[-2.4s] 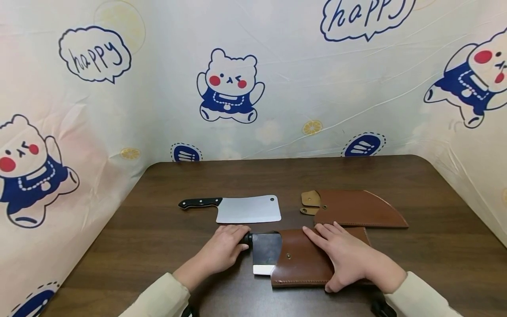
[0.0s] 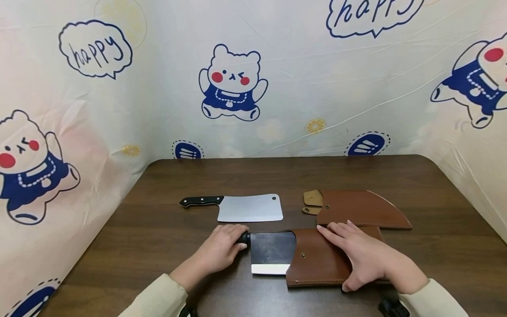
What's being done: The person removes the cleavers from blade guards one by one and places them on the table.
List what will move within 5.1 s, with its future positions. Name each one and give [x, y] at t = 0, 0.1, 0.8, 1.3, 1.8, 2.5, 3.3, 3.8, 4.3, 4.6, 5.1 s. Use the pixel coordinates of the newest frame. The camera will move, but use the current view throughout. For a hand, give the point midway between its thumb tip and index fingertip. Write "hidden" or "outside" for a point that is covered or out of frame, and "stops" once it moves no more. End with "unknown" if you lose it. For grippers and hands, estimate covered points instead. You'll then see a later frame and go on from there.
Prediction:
dark-bladed cleaver with black handle: [273, 251] [273, 251] [273, 251] [273, 251] [271, 251] [268, 252] [264, 253] [261, 253] [258, 252] [256, 252] [251, 251]
rectangular brown leather blade guard: [337, 257] [337, 257] [341, 257] [343, 257] [346, 257] [349, 259] [352, 259] [354, 259] [356, 257] [358, 256] [361, 254]
left hand: [240, 238] [240, 238] [239, 237] [239, 238] [236, 237] [234, 239] [229, 240] [226, 240] [223, 239] [221, 239] [215, 239]
right hand: [323, 257] [323, 257] [327, 256] [328, 257] [333, 257] [335, 258] [337, 261] [338, 260] [341, 257] [343, 257] [345, 256]

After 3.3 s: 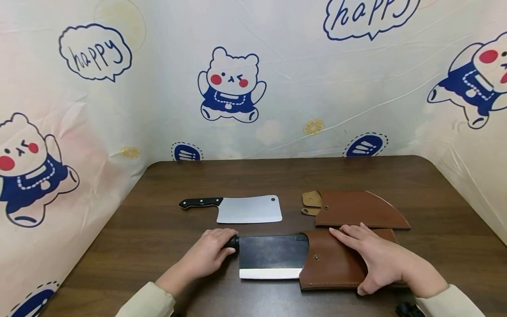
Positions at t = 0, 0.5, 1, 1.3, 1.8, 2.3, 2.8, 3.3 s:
dark-bladed cleaver with black handle: [263, 254] [261, 254] [257, 253] [256, 253] [251, 252] [245, 250] [236, 248] [230, 249]
rectangular brown leather blade guard: [351, 260] [352, 259] [355, 257] [357, 256] [359, 254] [363, 255] stops
left hand: [228, 242] [226, 242] [222, 240] [220, 240] [215, 241] [209, 239] [200, 238] [194, 239]
right hand: [336, 261] [337, 261] [340, 258] [342, 257] [344, 256] [349, 256] [351, 257] [353, 257]

